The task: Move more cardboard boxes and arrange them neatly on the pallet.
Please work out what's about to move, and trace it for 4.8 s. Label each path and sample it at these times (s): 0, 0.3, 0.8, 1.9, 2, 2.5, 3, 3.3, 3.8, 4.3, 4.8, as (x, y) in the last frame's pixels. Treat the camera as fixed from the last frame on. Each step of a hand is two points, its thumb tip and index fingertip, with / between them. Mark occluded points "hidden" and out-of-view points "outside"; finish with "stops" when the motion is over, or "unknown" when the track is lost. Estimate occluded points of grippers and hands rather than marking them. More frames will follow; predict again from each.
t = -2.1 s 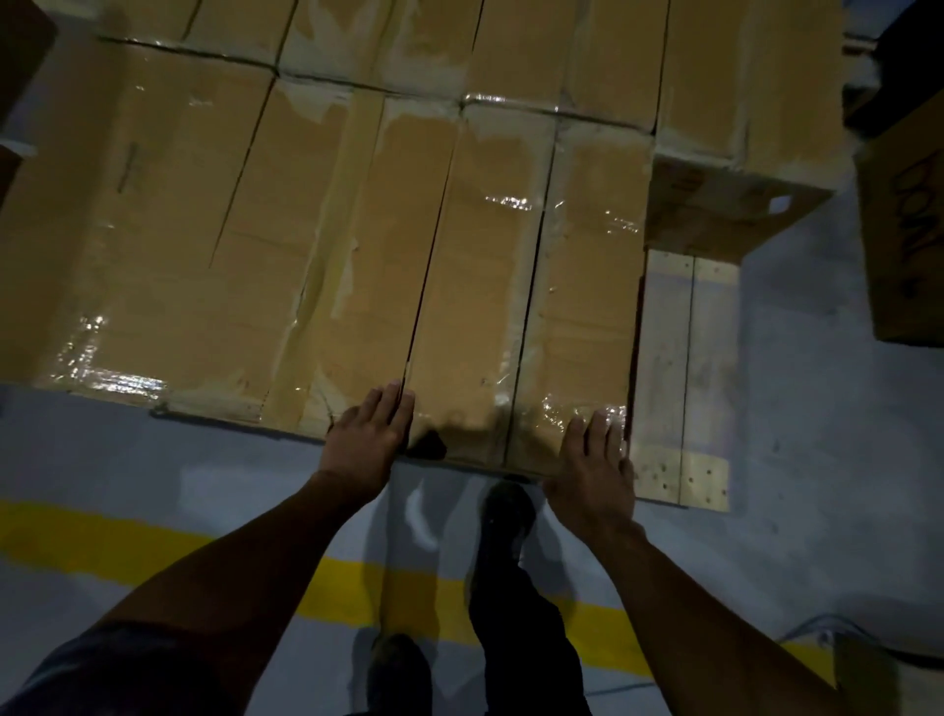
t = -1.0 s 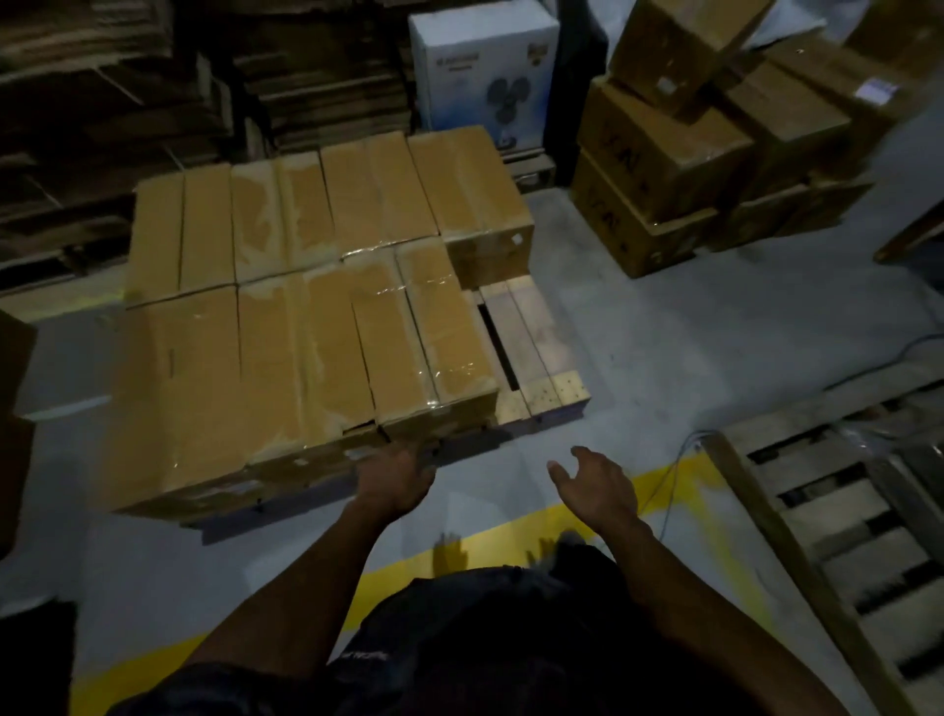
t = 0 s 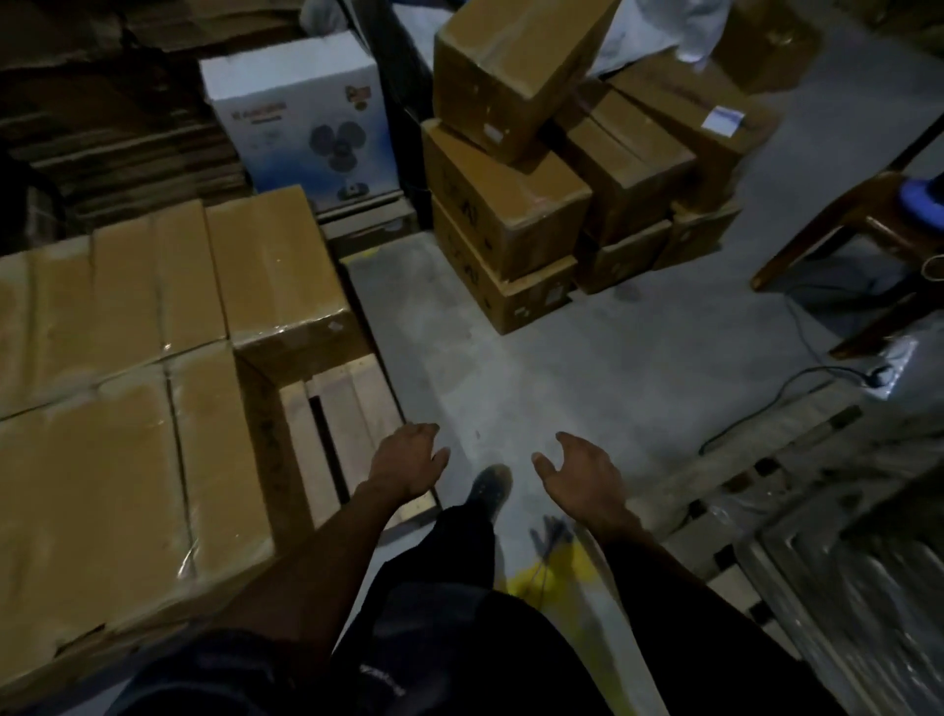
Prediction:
brown cardboard box sealed with clear tape: (519, 66) (519, 66) (519, 66) (519, 66) (519, 66) (509, 59) (503, 77) (515, 89) (550, 145) (558, 150) (557, 158)
left hand: (447, 445)/(431, 425) (507, 313)/(490, 307) (595, 230)/(576, 229) (573, 41)/(545, 41) (561, 34)/(532, 44) (519, 41)/(512, 50) (504, 56)/(493, 73) (519, 67)/(510, 82) (549, 85)/(526, 110) (563, 111)/(537, 129) (620, 102)/(629, 148)
right hand: (536, 450)/(562, 429) (584, 322)/(606, 315) (665, 223)/(676, 220) (624, 15)/(622, 10) outside outside outside outside (610, 37)/(629, 19) (617, 53)/(621, 35) (571, 69)/(542, 49)

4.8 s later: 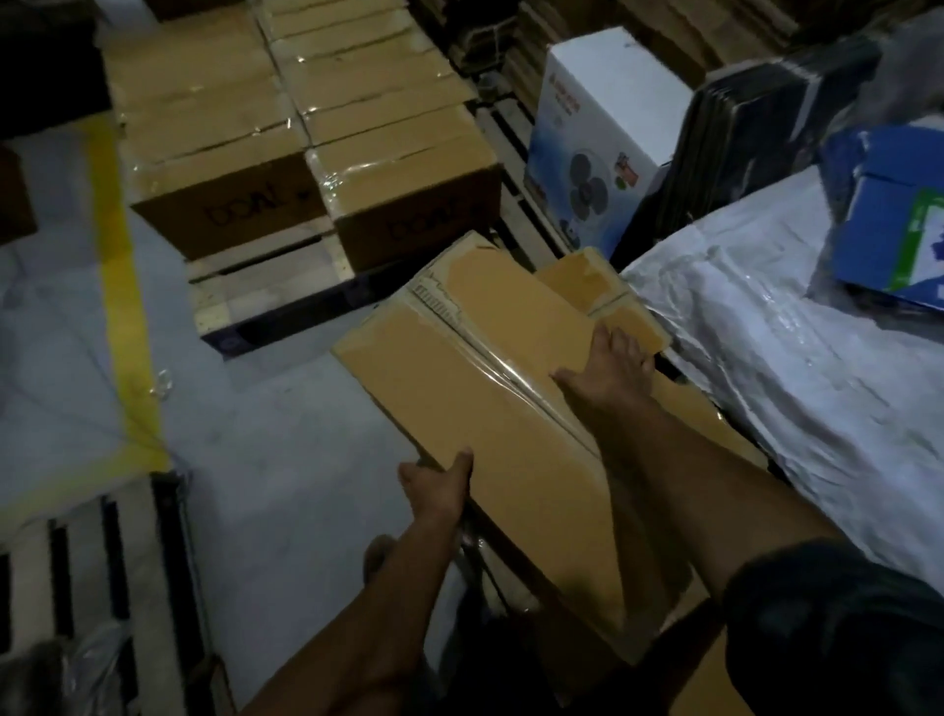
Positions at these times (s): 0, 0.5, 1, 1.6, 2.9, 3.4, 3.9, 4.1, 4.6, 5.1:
brown cardboard box sealed with clear tape: (528, 421) (527, 424) (463, 418) (268, 354) (104, 88) (146, 82) (157, 102) (158, 118) (172, 176) (193, 220)
left hand: (466, 446)/(394, 466) (499, 453)/(462, 469) (378, 434)/(331, 425) (70, 339)/(37, 310) outside outside outside outside (88, 69)/(120, 55) (131, 126)/(167, 122)
right hand: (551, 366)/(604, 320) (554, 358)/(593, 334) (476, 361)/(521, 331) (223, 294)/(292, 264) outside outside outside/(77, 14) (47, 18)/(88, 42) (95, 95)/(125, 119) (149, 168)/(175, 193)

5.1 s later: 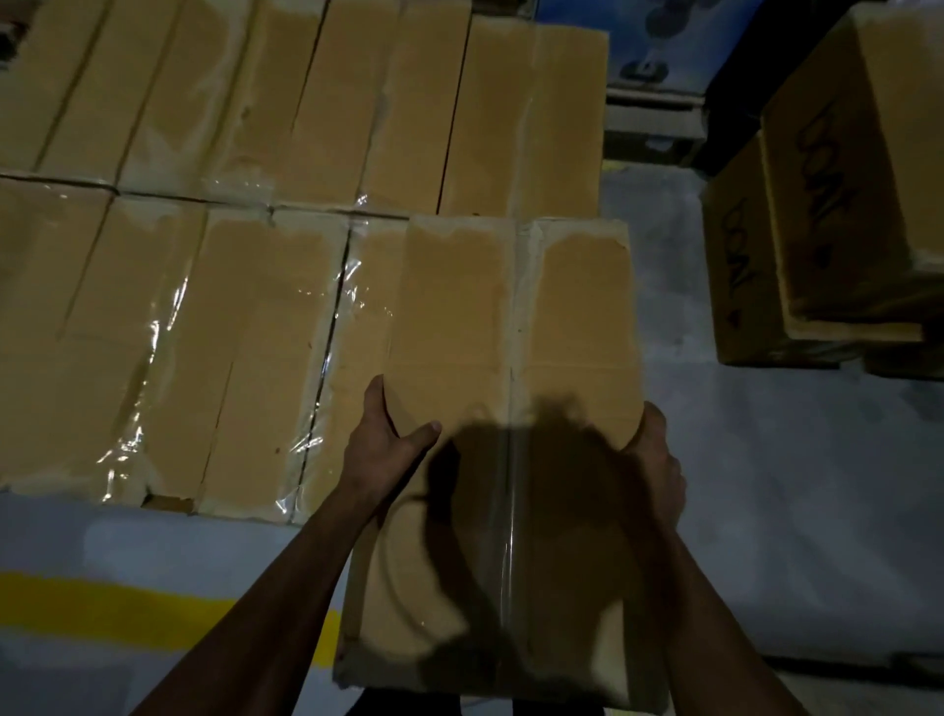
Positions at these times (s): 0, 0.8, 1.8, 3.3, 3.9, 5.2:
brown cardboard box sealed with clear tape: (510, 443) (512, 417) (512, 398) (510, 350) (512, 346) (501, 327)
left hand: (443, 423)/(391, 375) (454, 398)/(409, 362) (444, 440)/(410, 395) (392, 550)/(387, 503) (386, 544)/(385, 500) outside/(549, 688)
right hand: (584, 424)/(639, 405) (559, 410)/(602, 398) (537, 439)/(595, 416) (514, 558)/(551, 497) (512, 555)/(550, 492) outside

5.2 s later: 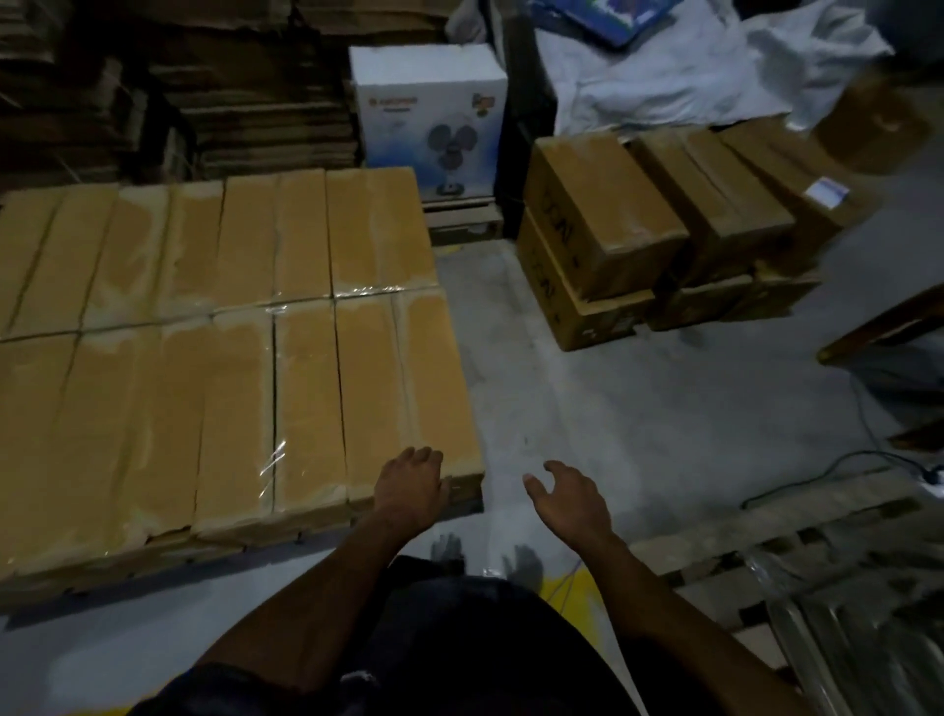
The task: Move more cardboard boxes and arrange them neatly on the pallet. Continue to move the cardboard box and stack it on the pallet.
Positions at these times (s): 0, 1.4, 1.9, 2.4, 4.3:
brown taped cardboard box with a dark center seam: (711, 199) (711, 199) (711, 199) (711, 199) (747, 170)
left hand: (448, 473)/(437, 452) (749, 222)/(730, 213) (775, 147)/(754, 142) (789, 137)/(761, 137) (732, 148)/(700, 166)
right hand: (525, 473)/(545, 462) (805, 229)/(812, 233) (826, 139)/(825, 146) (823, 118)/(810, 120) (767, 145)/(770, 141)

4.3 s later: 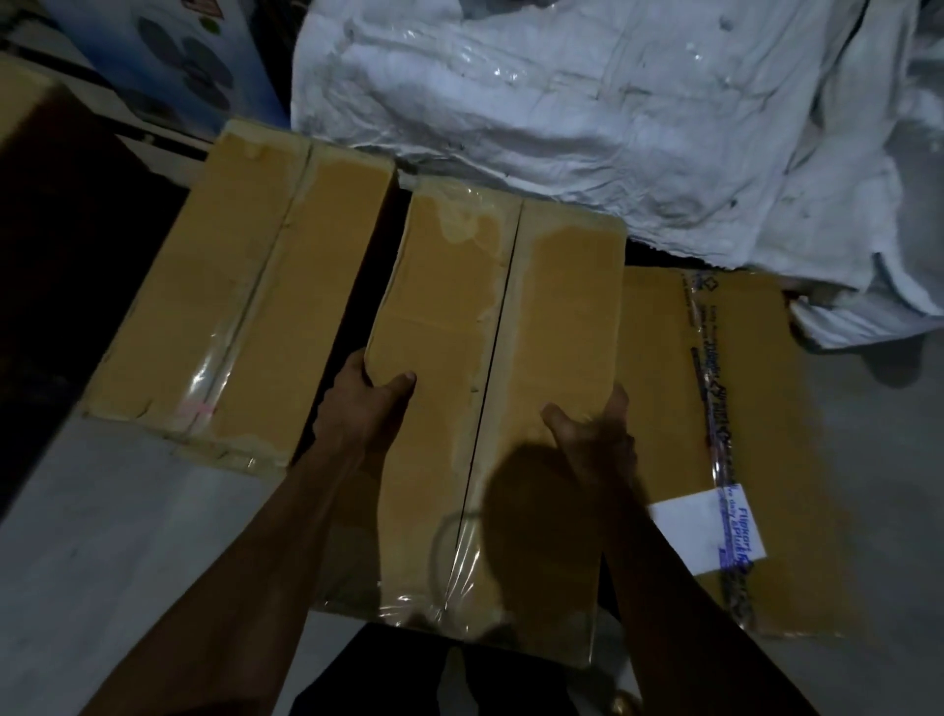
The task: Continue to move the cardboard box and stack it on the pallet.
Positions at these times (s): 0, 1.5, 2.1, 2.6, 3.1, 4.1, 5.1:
brown taped cardboard box with a dark center seam: (487, 418) hidden outside hidden hidden outside outside

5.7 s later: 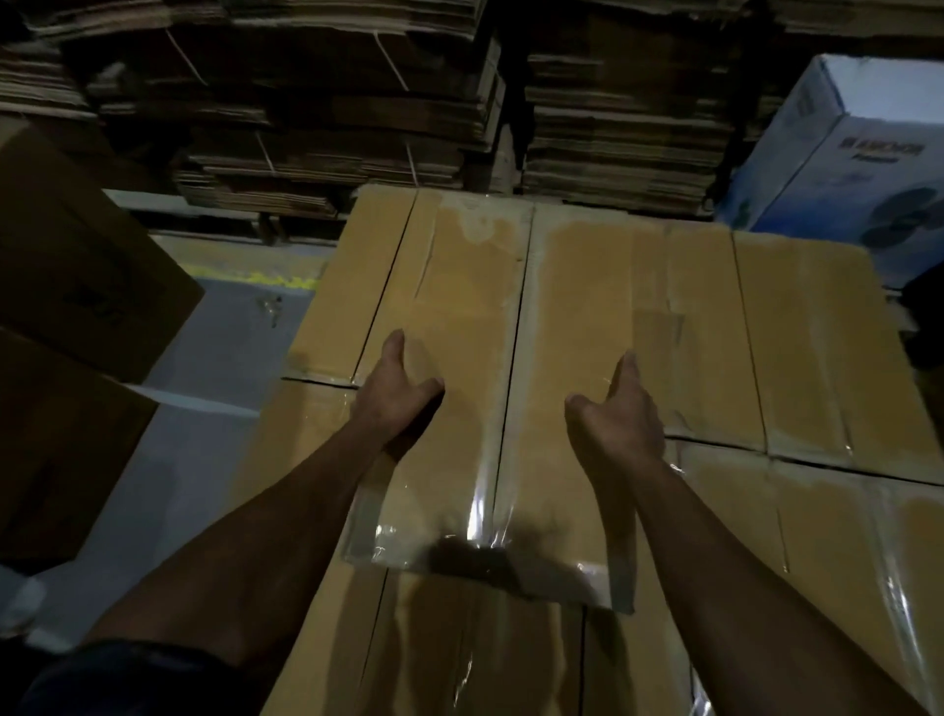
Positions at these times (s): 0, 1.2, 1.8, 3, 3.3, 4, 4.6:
brown taped cardboard box with a dark center seam: (510, 391) (506, 407) (534, 298) (529, 257) (529, 256) (531, 250) (523, 260)
left hand: (442, 377)/(397, 328) (400, 505)/(396, 495) (415, 365)/(415, 362) (436, 302)/(435, 298) (432, 305)/(430, 300) (472, 343)/(444, 298) (418, 463)/(396, 411)
right hand: (576, 388)/(637, 350) (615, 513)/(612, 510) (646, 389)/(646, 389) (634, 327)/(635, 318) (630, 328)/(629, 320) (561, 351)/(608, 312) (545, 474)/(562, 435)

